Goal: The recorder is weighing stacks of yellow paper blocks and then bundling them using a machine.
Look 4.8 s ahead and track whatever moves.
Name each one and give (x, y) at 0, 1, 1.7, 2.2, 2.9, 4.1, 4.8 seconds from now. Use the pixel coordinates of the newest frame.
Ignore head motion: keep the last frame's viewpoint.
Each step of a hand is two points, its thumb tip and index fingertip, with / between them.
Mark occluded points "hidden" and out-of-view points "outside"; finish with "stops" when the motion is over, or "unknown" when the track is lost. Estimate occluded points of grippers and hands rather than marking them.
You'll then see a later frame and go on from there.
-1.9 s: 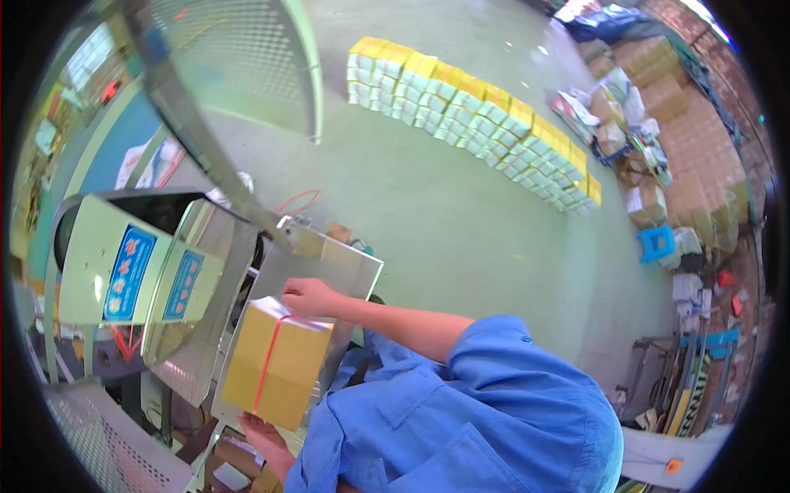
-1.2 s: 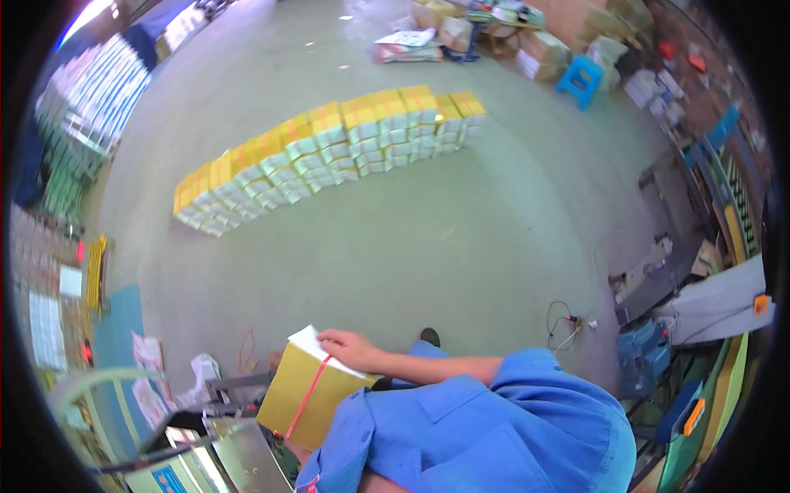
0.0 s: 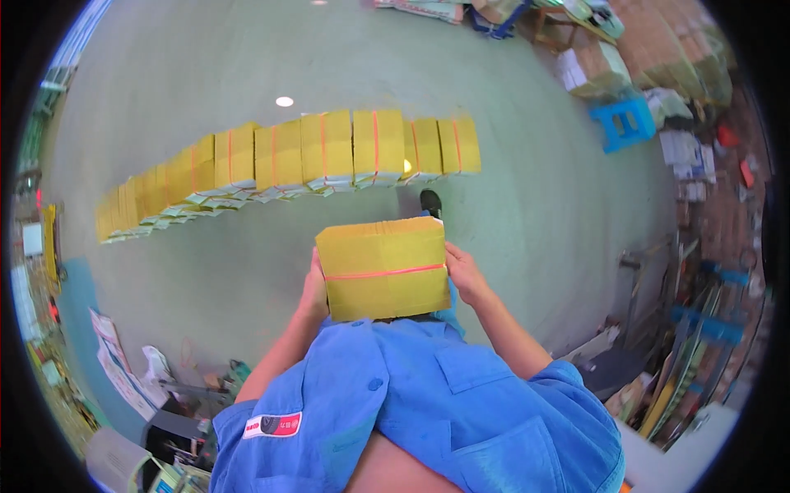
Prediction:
yellow paper bundle with red strap: (384, 269) (432, 179) (426, 167) stops
left hand: (315, 248)/(341, 246) (415, 194)/(423, 189) (412, 122)/(400, 112) (413, 130)/(403, 125) (409, 130)/(399, 117) (410, 133)/(397, 126) (409, 132)/(402, 121)
right hand: (438, 249)/(428, 245) (417, 128)/(412, 134) (450, 124)/(450, 116) (445, 124)/(443, 125) (440, 120)/(440, 123) (444, 123)/(443, 125) (450, 115)/(445, 114)

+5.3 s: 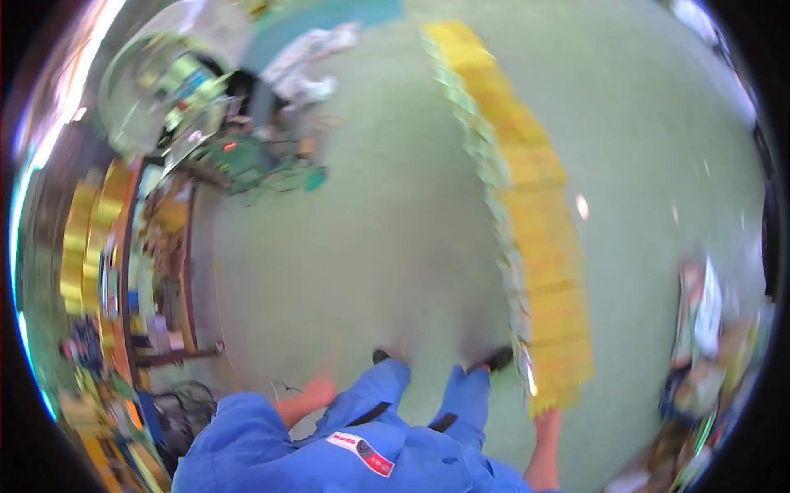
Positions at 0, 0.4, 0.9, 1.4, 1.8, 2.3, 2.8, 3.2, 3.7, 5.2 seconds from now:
white paper sheet: hidden hidden hidden (104, 279) (104, 279) (104, 278) (100, 261) (97, 219) (103, 203) (101, 202)
left hand: (330, 398)/(326, 397) (313, 438)/(313, 439) (273, 414)/(275, 417) (192, 370)/(193, 374) (106, 285)/(105, 285) (109, 287)/(106, 289) (110, 297)/(108, 301) (98, 225)/(97, 229) (102, 207)/(95, 212) (106, 200)/(108, 196)
right hand: (557, 405)/(550, 403) (394, 277)/(398, 265) (300, 266)/(306, 264) (166, 279)/(170, 282) (112, 255)/(116, 257) (110, 274)/(113, 273) (106, 257)/(108, 257) (102, 213)/(102, 213) (123, 197)/(123, 199) (135, 200)/(136, 205)

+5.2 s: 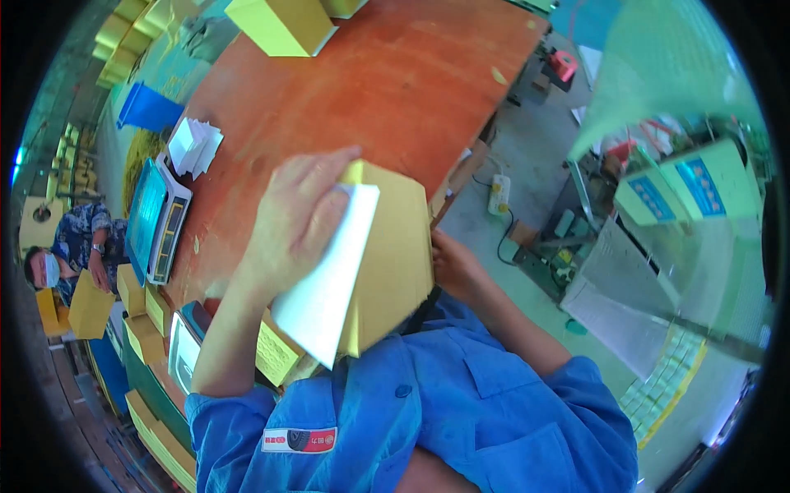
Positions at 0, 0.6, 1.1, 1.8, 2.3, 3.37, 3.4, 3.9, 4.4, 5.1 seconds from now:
yellow paper stack: (380, 256) (611, 327) (653, 322) (648, 320) (645, 318) (681, 319) (681, 317) (677, 317) (672, 305) (652, 309)
white paper sheet: (328, 274) (601, 304) (652, 305) (640, 305) hidden hidden hidden hidden hidden hidden
left hand: (337, 197)/(348, 154) (597, 292)/(605, 264) (647, 280)/(643, 258) (631, 288)/(624, 284) (631, 279)/(625, 284) (644, 310)/(647, 291) (643, 309)/(646, 291) (646, 313)/(649, 293) (650, 303)/(650, 288) (646, 279)/(631, 278)
right hand: (438, 233)/(422, 234) (636, 343)/(637, 332) (669, 340)/(665, 331) (673, 337)/(665, 331) (670, 335)/(661, 330) (695, 349)/(707, 337) (696, 342)/(711, 329) (680, 321)/(694, 305) (670, 339)/(673, 331) (670, 327)/(663, 326)

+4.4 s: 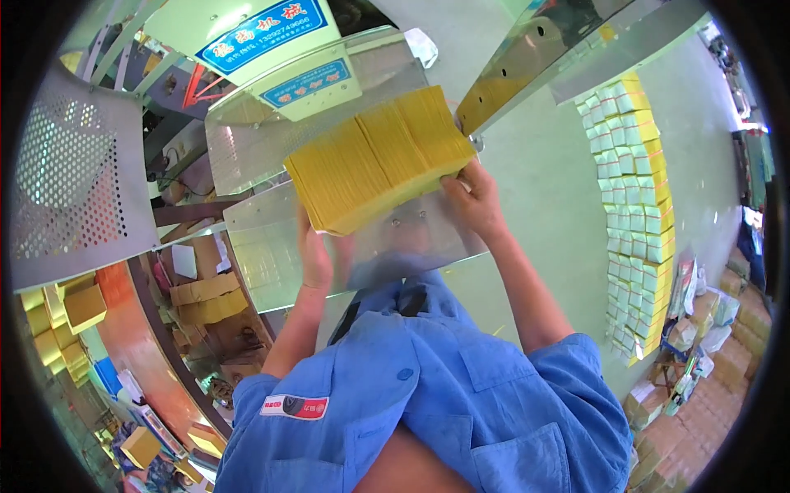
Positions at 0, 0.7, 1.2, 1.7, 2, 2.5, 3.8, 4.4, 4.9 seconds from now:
yellow paper stack: (380, 160) (361, 197) (360, 200) (370, 201) (371, 199) (360, 170) (363, 145) (345, 180) (350, 206)
left hand: (315, 219)/(317, 195) (280, 212)/(305, 207) (281, 228)/(299, 219) (286, 221)/(310, 211) (296, 222)/(309, 205) (301, 192)/(306, 168) (313, 161)/(319, 154) (276, 206)/(294, 192) (280, 231)/(284, 217)
right hand: (445, 183)/(445, 166) (435, 167)/(427, 176) (435, 165)/(423, 152) (444, 158)/(433, 146) (445, 159)/(433, 145) (429, 132)/(412, 124) (418, 117)/(399, 124) (409, 152)/(396, 147) (439, 179)/(414, 178)

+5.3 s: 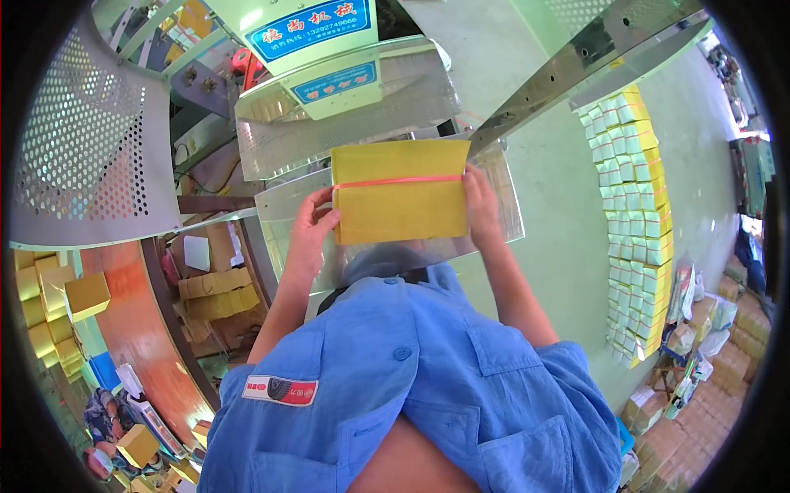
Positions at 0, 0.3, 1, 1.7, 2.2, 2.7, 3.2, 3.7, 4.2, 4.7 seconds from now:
yellow paper stack: (401, 190) (400, 193) (402, 194) (398, 196) (394, 180) (387, 174) (362, 173) (528, 288) (611, 373) (616, 422)
left hand: (337, 213)/(333, 193) (338, 216)/(332, 199) (335, 214)/(329, 197) (318, 186)/(328, 188) (308, 204)/(319, 179) (352, 205)/(353, 160) (319, 173)/(329, 163) (494, 249)/(499, 244) (634, 344)/(627, 346) (638, 403)/(630, 408)
right hand: (470, 174)/(461, 165) (466, 178)/(458, 164) (482, 180)/(476, 165) (472, 179)/(465, 175) (461, 185)/(456, 166) (374, 166)/(394, 129) (436, 152)/(424, 138) (569, 320)/(565, 300) (606, 394)/(602, 383) (604, 442)/(602, 435)

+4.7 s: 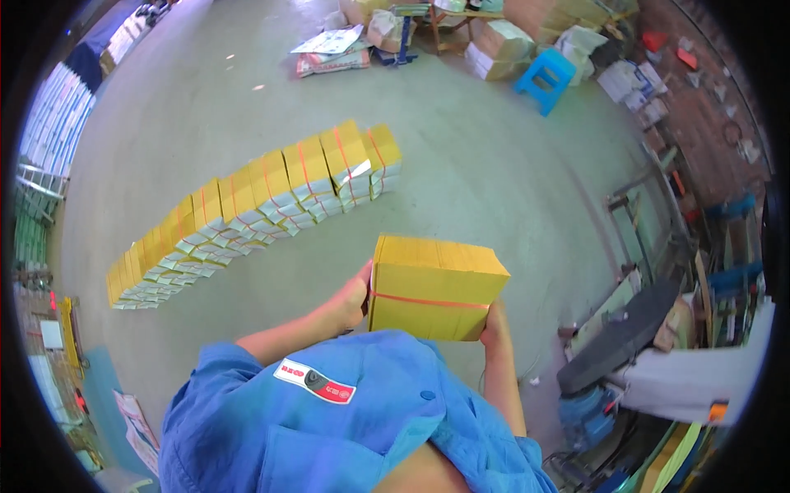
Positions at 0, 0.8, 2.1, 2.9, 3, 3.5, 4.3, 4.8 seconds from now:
yellow paper stack: (432, 287) (412, 157) (390, 150) hidden hidden hidden hidden hidden
left hand: (376, 259)/(396, 267) (389, 177)/(402, 175) (383, 175)/(387, 170) (462, 334)/(465, 340) (463, 339)/(465, 345) (512, 326)/(512, 316) outside outside
right hand: (490, 281)/(477, 278) (411, 121)/(410, 132) (369, 129)/(372, 136) (333, 212)/(342, 208) (328, 221)/(336, 216) (282, 367)/(284, 360) outside/(355, 492) outside

